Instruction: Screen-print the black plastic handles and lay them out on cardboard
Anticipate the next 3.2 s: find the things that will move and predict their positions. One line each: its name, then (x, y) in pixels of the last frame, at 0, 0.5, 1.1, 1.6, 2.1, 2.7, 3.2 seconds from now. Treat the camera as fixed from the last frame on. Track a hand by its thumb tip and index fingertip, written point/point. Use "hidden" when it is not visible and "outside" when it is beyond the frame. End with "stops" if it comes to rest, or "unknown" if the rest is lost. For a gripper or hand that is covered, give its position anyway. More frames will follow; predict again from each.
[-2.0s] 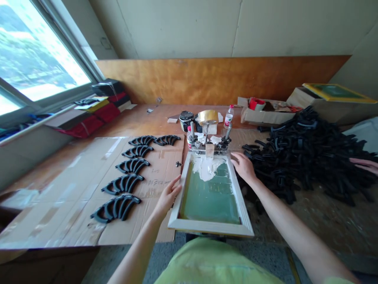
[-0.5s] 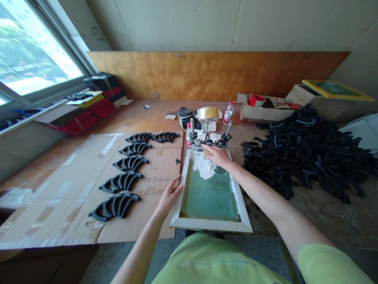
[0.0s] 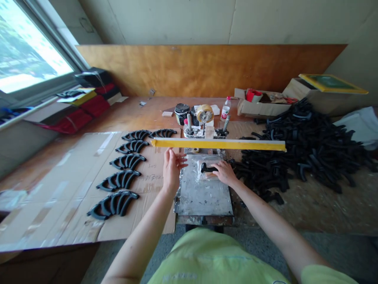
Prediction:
screen-printing frame with green mesh: (213, 144) (209, 145) (209, 145) (211, 158) (207, 182) (207, 182) (209, 171)
small wooden squeegee: (209, 133) (209, 133) (209, 133) (209, 133) (208, 153) (208, 170) (205, 138)
black plastic handle: (209, 168) (166, 173) (169, 178) (166, 180) (166, 180) (166, 180) hidden
black plastic handle: hidden (237, 169) (220, 167) hidden hidden hidden hidden
left hand: (177, 154)/(183, 152) (172, 174)/(173, 183) (168, 165)/(171, 168) (167, 150)/(178, 153) (183, 185)/(181, 178) (182, 185)/(181, 179) (173, 165)/(179, 164)
right hand: (214, 172)/(212, 167) (237, 169)/(237, 170) (225, 170)/(221, 166) (221, 167)/(220, 170) (208, 154)/(206, 151) (210, 171)/(206, 172) (223, 140)/(222, 134)

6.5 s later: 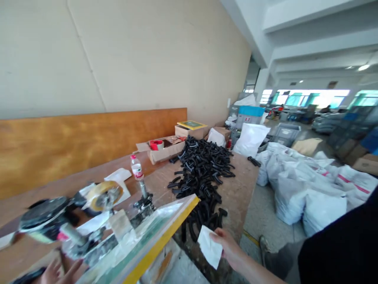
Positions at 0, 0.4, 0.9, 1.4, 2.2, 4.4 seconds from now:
clear bottle with red cap: (70, 246) outside outside outside outside (66, 250)
white tissue: (210, 246) (209, 261) (204, 254) (194, 250) (188, 259) (190, 255)
right hand: (210, 235)/(215, 238) (210, 258)/(210, 255) (204, 249)/(205, 248) (195, 242)/(193, 239) (189, 247)/(185, 249) (188, 251)/(186, 249)

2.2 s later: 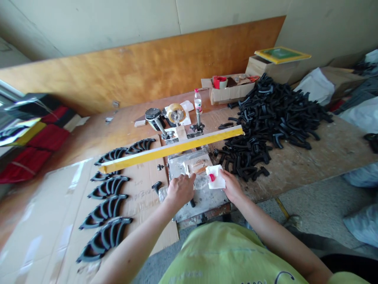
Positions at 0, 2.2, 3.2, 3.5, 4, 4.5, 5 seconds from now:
black plastic handle: (193, 203) (193, 203) (183, 197) (183, 196) (185, 194) (189, 184) (194, 174)
clear bottle with red cap: (198, 181) (159, 136) stops
white tissue: (216, 177) (219, 176) (192, 190) (198, 197) (227, 136) hidden hidden
right hand: (219, 171)/(216, 171) (218, 173)/(217, 172) (193, 198)/(182, 196) (202, 197)/(192, 197) (224, 135)/(222, 136) (221, 127)/(220, 126) (233, 132)/(233, 128)

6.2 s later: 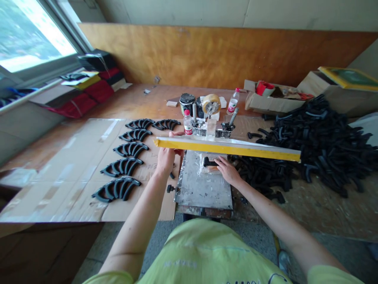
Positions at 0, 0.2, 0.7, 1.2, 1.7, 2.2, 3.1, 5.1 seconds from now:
screen-printing frame with green mesh: (217, 146) (218, 140) (217, 139) (210, 175) (208, 174) (209, 175) (219, 135) (213, 167)
small wooden squeegee: (211, 127) (211, 127) (211, 127) (211, 127) (214, 151) (207, 157) (215, 123) (215, 123)
left hand: (175, 134)/(183, 138) (175, 133)/(183, 140) (176, 134)/(184, 140) (184, 171)/(182, 163) (185, 173)/(184, 167) (185, 172)/(184, 167) (183, 146)/(189, 148) (175, 154)/(185, 156)
right hand: (219, 167)/(215, 160) (217, 167)/(213, 160) (208, 175)/(204, 168) (223, 144)/(222, 133) (213, 148)/(213, 148) (213, 161)/(210, 163) (217, 165)/(216, 161) unknown

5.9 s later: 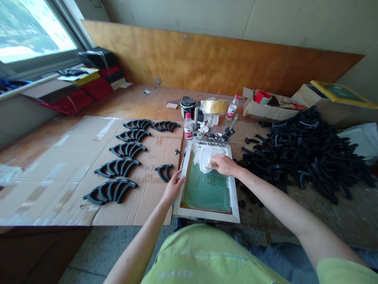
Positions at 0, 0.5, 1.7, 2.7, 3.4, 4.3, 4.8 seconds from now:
screen-printing frame with green mesh: (207, 178) (208, 178) (205, 144) (213, 170) (207, 179) (221, 151) (225, 141)
small wooden squeegee: (210, 163) (211, 142) (215, 134) (215, 134) (211, 168) (217, 131) (217, 131)
black plastic handle: hidden hidden (245, 165) hidden hidden (213, 165) (185, 174)
left hand: (185, 176)/(183, 171) (182, 170)/(182, 166) (158, 176)/(157, 186) (179, 158)/(186, 160) (184, 177)/(182, 172) (179, 140)/(185, 140) (188, 178)/(192, 184)
right hand: (213, 166)/(211, 168) (211, 146)/(209, 134) (247, 169)/(246, 169) (238, 155)/(234, 152) (213, 168)/(211, 170) (240, 143)/(239, 141) (194, 186)/(192, 185)

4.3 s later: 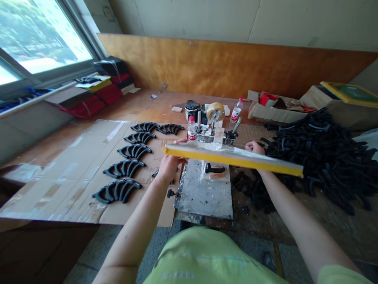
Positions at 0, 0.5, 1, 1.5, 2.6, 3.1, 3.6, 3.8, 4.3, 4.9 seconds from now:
screen-printing frame with green mesh: (222, 155) (225, 145) (225, 145) (225, 145) (210, 183) (211, 183) (223, 153) (225, 145) (235, 142) (235, 142)
small wooden squeegee: (219, 136) (219, 136) (219, 136) (219, 136) (211, 168) (213, 169) (221, 133) stops
black plastic handle: (214, 169) (186, 176) (151, 185) (158, 179) stops
black plastic handle: hidden hidden (240, 180) (212, 170) hidden hidden (216, 169) (215, 170) (154, 188) (138, 186)
left hand: (181, 143)/(187, 143) (190, 181)/(194, 187) (154, 181)/(161, 193) (161, 169)/(162, 177) (185, 178)/(185, 174) (186, 177)/(185, 173) (182, 144)/(187, 143) (181, 139)/(186, 140) (163, 186)/(168, 193) (152, 187)/(157, 193)
right hand: (244, 146)/(242, 145) (196, 188)/(193, 187) (242, 180)/(242, 182) (216, 171)/(211, 169) (215, 170)/(212, 171) (212, 172)/(210, 171) (244, 145)/(243, 144) (225, 170)/(223, 165) (173, 193)/(171, 188) (155, 190)/(156, 181)

